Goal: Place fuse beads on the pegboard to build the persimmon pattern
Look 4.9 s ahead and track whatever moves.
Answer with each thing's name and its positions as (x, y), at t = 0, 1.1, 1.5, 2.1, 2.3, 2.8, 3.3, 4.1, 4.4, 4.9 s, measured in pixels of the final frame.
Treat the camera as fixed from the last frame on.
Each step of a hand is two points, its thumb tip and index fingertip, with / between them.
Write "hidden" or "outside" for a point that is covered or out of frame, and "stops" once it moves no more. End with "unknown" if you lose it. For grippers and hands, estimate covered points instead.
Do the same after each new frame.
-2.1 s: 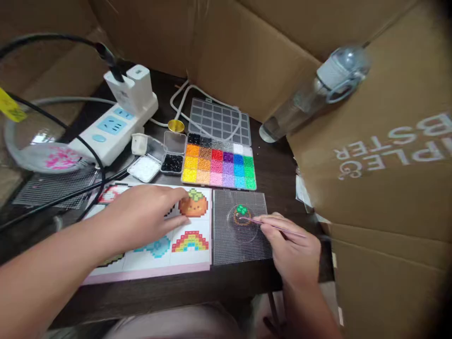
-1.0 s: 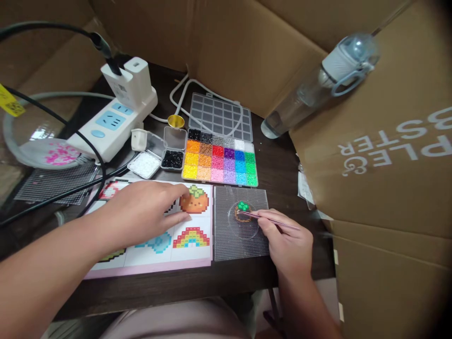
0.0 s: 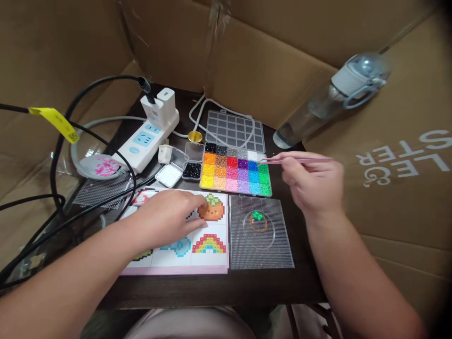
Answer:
pink tweezers: (297, 160) (248, 174) (248, 175) (248, 175) (248, 175) (272, 176) (303, 231) (295, 233) stops
right hand: (282, 157)/(275, 159) (238, 175)/(234, 174) (238, 174)/(234, 175) (238, 175)/(234, 175) (238, 175)/(235, 176) (255, 174)/(251, 174) (290, 226)/(285, 225) (281, 226)/(277, 225) stops

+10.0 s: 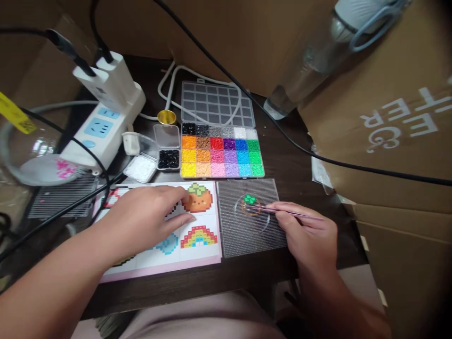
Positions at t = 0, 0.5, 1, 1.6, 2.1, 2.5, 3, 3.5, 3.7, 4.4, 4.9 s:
pink tweezers: (290, 214) (311, 220) (321, 162) (242, 127) (224, 133) (223, 133) (225, 134) (227, 134) (227, 134) (226, 134) (240, 127)
right hand: (276, 209)/(272, 208) (295, 212)/(297, 207) (306, 158)/(296, 156) (230, 123)/(224, 129) (215, 132)/(210, 139) (214, 131)/(210, 139) (215, 132)/(210, 140) (217, 130)/(211, 136) (217, 130)/(211, 136) (217, 130)/(211, 136) (226, 124)/(218, 129)

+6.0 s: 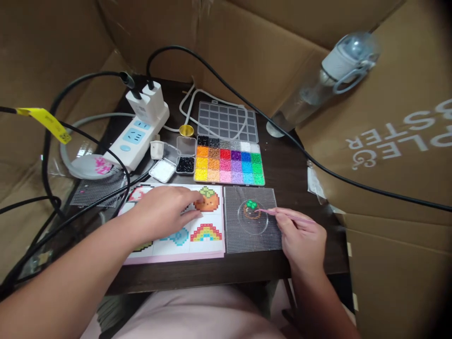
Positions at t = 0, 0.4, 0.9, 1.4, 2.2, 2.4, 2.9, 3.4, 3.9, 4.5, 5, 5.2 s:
pink tweezers: (286, 217) (284, 215) (284, 216) (282, 216) (300, 214) (307, 208) (256, 148) (231, 147) (229, 148) (236, 146) (286, 178) (292, 208)
right hand: (275, 212)/(271, 211) (274, 211)/(268, 210) (272, 212)/(266, 211) (271, 212)/(266, 211) (295, 210)/(291, 208) (304, 204)/(299, 203) (246, 146)/(243, 150) (222, 145)/(216, 149) (221, 145)/(216, 150) (228, 142)/(223, 146) (275, 174)/(267, 178) (283, 204)/(275, 205)

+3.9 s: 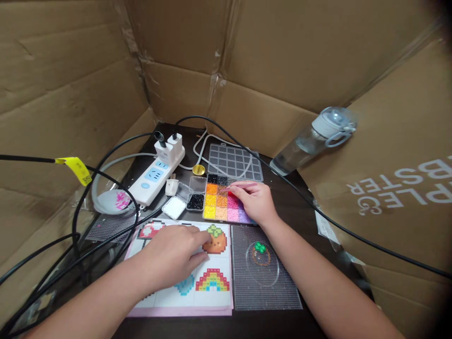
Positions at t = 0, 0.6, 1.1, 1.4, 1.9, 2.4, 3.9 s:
pink tweezers: (238, 188) (245, 187) (294, 224) (304, 256) (300, 265) (301, 268) (298, 267)
right hand: (230, 186)/(226, 190) (237, 184)/(232, 187) (283, 219)/(276, 221) (294, 251)/(286, 250) (290, 259)/(285, 258) (286, 261)/(282, 260) (285, 260)/(281, 259)

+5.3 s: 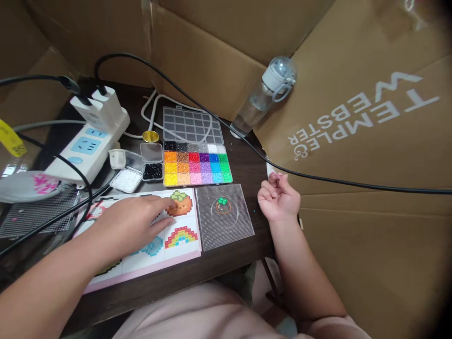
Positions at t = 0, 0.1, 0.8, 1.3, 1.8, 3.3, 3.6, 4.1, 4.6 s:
pink tweezers: (277, 178) (270, 170) (231, 152) (222, 154) (229, 153) (277, 211) (272, 192) (242, 163) (251, 163)
right hand: (281, 173)/(278, 178) (272, 165)/(271, 169) (228, 143)/(230, 150) (217, 148)/(215, 157) (225, 146)/(223, 152) (269, 208)/(266, 210) (268, 189)/(263, 189) (232, 161)/(229, 163) (247, 160)/(245, 162)

